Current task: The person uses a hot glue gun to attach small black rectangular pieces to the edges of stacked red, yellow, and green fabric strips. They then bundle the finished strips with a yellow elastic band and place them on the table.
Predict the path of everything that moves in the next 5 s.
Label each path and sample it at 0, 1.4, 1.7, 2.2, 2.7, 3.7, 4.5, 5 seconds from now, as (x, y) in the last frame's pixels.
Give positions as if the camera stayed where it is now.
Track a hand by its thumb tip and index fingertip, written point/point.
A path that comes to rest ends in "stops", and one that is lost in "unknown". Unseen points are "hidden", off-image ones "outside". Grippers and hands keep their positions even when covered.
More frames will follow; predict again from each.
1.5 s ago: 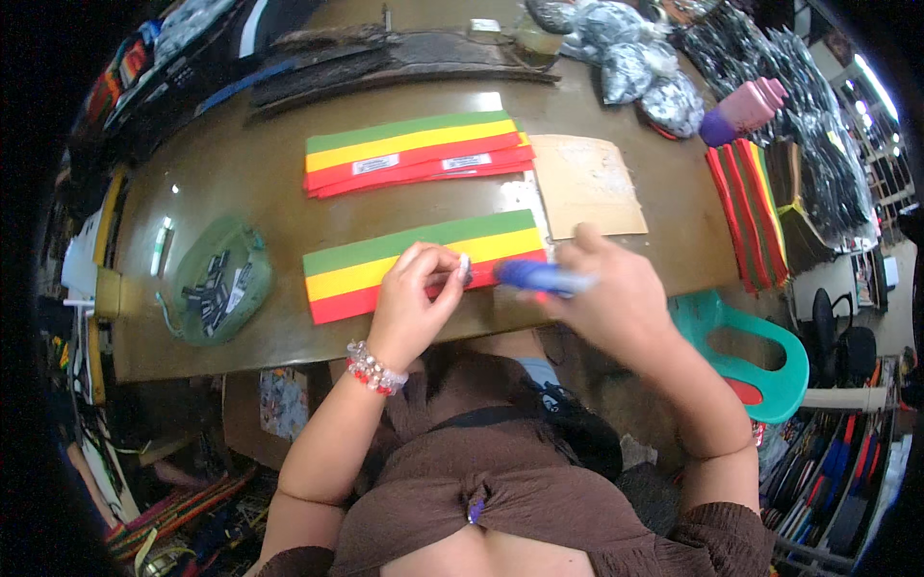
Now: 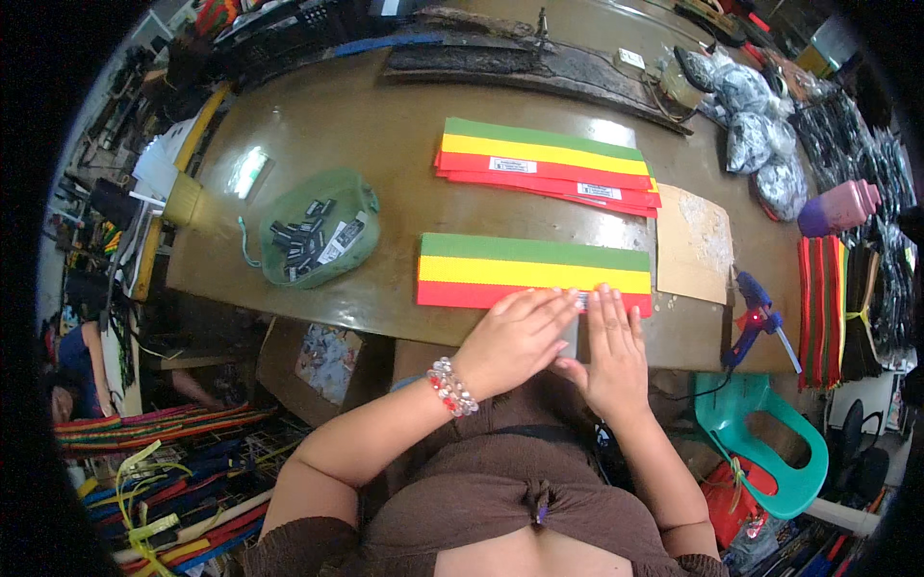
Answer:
blue hot glue gun: (755, 310) (757, 293) (690, 329) (662, 321) (784, 289) (755, 309) (755, 309) (775, 280)
left hand: (560, 345)/(570, 306) (598, 302)/(587, 295) (601, 300)/(592, 293) (593, 297)/(586, 291) (582, 315)/(605, 300) (490, 386)/(469, 383) (327, 209)/(319, 197) (312, 210)/(308, 206)
right hand: (552, 358)/(595, 293) (740, 308)/(756, 302) (676, 349)/(691, 337) (647, 343)/(672, 335) (763, 288)/(757, 295) (562, 369)/(604, 289) (662, 330)/(689, 308) (761, 291)/(773, 292)

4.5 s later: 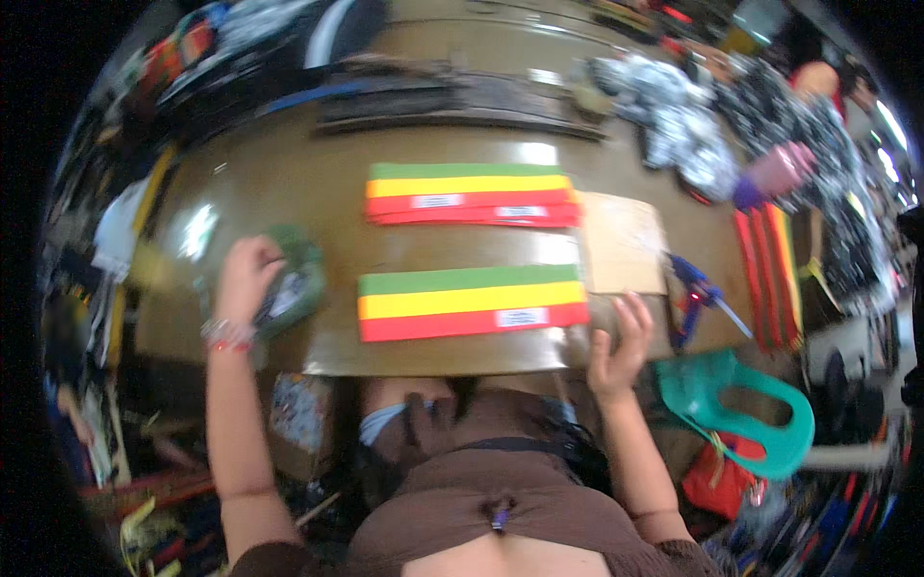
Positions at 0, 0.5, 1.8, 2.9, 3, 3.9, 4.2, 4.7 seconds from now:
blue hot glue gun: (694, 290) (710, 259) (703, 283) (687, 291) stops
red, yellow and green fabric strip: (474, 301) (474, 301) (474, 301) (482, 296) (486, 295) (513, 297) (517, 301) (472, 194)
white printed label: (521, 317) (521, 317) (521, 317) (532, 300) (537, 292) (542, 281) (545, 302) (520, 206)
small black rectangular tag: hidden hidden (479, 309) (511, 370) (508, 368) (479, 359) hidden hidden
left hand: (274, 264)/(267, 254) (262, 266)/(257, 263) (466, 308)/(474, 295) (436, 348)/(440, 328) (443, 352)/(447, 332) (472, 362)/(473, 346) (452, 373)/(457, 350) (386, 222)/(411, 186)
right hand: (602, 329)/(625, 304) (698, 273)/(712, 271) (681, 280)/(688, 278) (515, 375)/(508, 373) (516, 371)/(506, 370) (489, 356)/(480, 362) (474, 365)/(478, 346) (541, 228)/(545, 192)

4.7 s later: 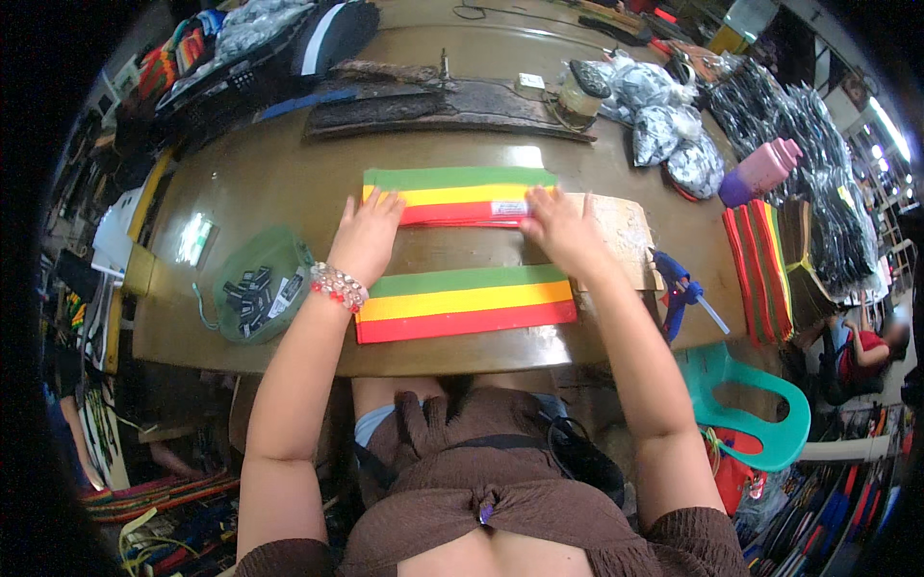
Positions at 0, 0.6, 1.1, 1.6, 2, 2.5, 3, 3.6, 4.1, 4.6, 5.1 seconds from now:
blue hot glue gun: (676, 284) (692, 258) (475, 314) (479, 323) (699, 271) (682, 280) stops
white printed label: hidden hidden (287, 296) (287, 296) (291, 294) (459, 355) (448, 344) (433, 325) (422, 326) (431, 325) (431, 325)
left hand: (379, 225)/(403, 190) (389, 302)/(394, 269) (395, 300)/(400, 266) (397, 301)/(403, 266) (283, 279)/(274, 274) (435, 372)/(427, 364) (422, 344)/(420, 344) (411, 324)/(393, 328) (406, 324)/(392, 315) (256, 272)/(255, 261) (256, 281)/(249, 271)
right hand: (530, 228)/(534, 193) (686, 271)/(696, 269) (488, 337)/(504, 309) (485, 351)/(523, 322) (686, 273)/(684, 285) (527, 382)/(519, 375) (467, 339)/(465, 326) (448, 317)/(454, 292) (425, 384)/(447, 308) (442, 384)/(465, 310) (636, 327)/(654, 320)

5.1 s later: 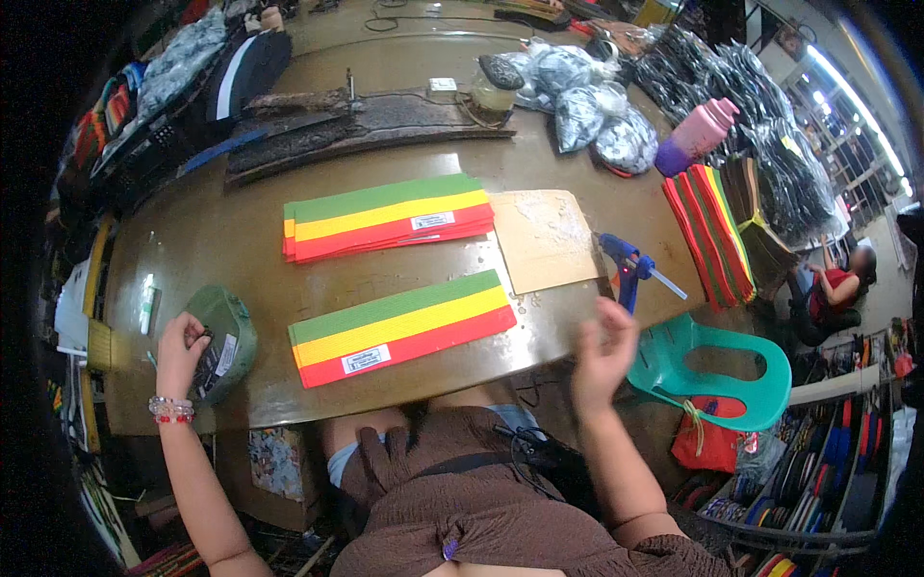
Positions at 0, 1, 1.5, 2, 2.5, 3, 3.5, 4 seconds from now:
blue hot glue gun: (627, 261) (622, 243) (602, 224) (491, 353) (587, 214) (576, 225) stops
red, yellow and green fabric strip: (404, 325) (404, 325) (404, 325) (404, 325) (404, 325) (404, 325) (404, 325) (422, 316)
small black rectangular tag: hidden (208, 330) (309, 321) (397, 316) (387, 326) (419, 438) (450, 433) (462, 348)
left hand: (203, 339)/(195, 331) (208, 339)/(206, 311) (304, 324)/(308, 312) (379, 320)/(387, 306) (374, 329)/(382, 316) (407, 437)/(419, 428) (438, 409)/(446, 390) (443, 352)/(448, 335)
right hand: (582, 321)/(601, 310) (615, 261)/(626, 249) (593, 234)/(618, 236) (473, 376)/(514, 343) (572, 226)/(584, 222) (470, 419)/(464, 415) (449, 442)/(447, 436) (479, 350)/(471, 347)

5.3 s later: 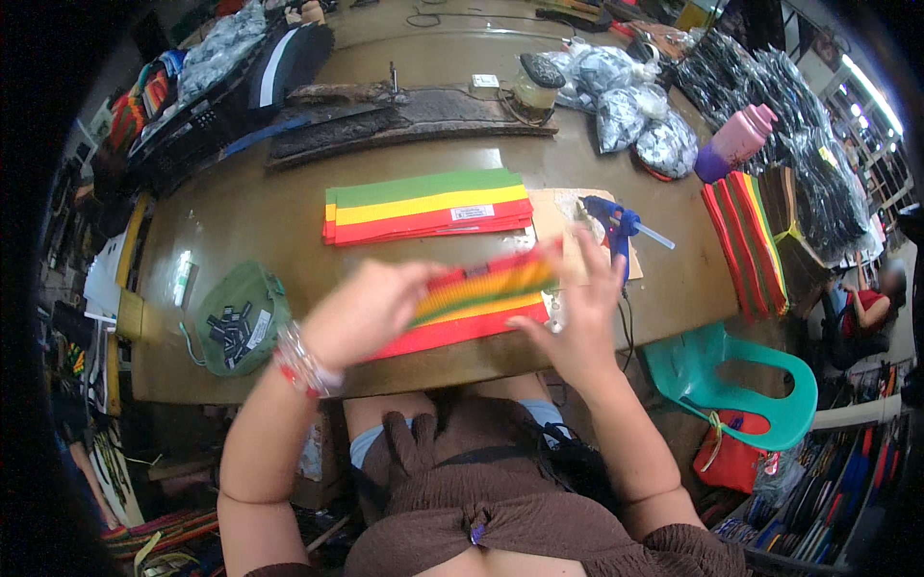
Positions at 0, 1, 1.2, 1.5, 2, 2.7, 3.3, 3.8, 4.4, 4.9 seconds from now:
blue hot glue gun: (612, 221) (542, 326) (528, 321) (533, 320) (610, 233) (601, 236) stops
red, yellow and green fabric strip: (469, 290) (427, 200) stops
white printed label: (258, 329) (258, 329) (258, 329) (258, 329) (258, 329) (262, 326) (479, 374) (479, 322) stops
left hand: (420, 300)/(437, 277) (446, 309)/(445, 287) unknown
right hand: (523, 316)/(547, 266) (538, 348)/(561, 326) (526, 343)/(549, 319) (538, 343)/(572, 318) (599, 252)/(620, 246) (573, 316)/(576, 303) (497, 373)/(492, 362) (499, 314)/(506, 298) (462, 363)/(469, 302) (484, 384)/(507, 309)

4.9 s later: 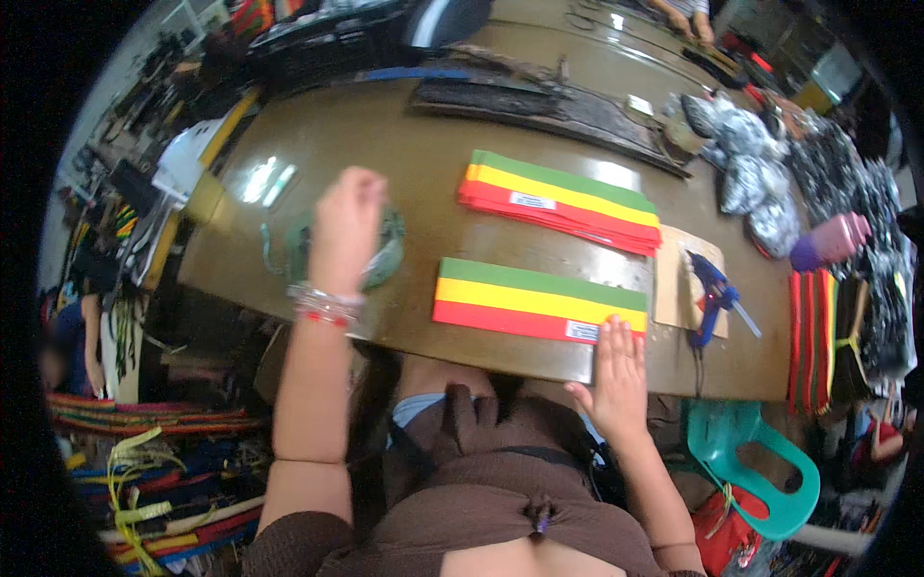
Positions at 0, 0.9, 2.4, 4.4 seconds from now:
blue hot glue gun: (712, 288) (677, 257) (713, 291) (713, 291)
red, yellow and green fabric strip: (540, 303) (540, 303) (540, 303) (578, 307)
white printed label: (583, 332) (583, 332) (583, 332) (608, 293)
small black rectangular tag: hidden (453, 231) (552, 442) (544, 346)
left hand: (392, 194)/(384, 193) (440, 225)/(445, 221) (544, 434)/(558, 431) (531, 354)/(521, 345)
right hand: (562, 387)/(610, 325) (664, 277)/(687, 272) (549, 449)/(551, 433) (552, 353)/(560, 341)

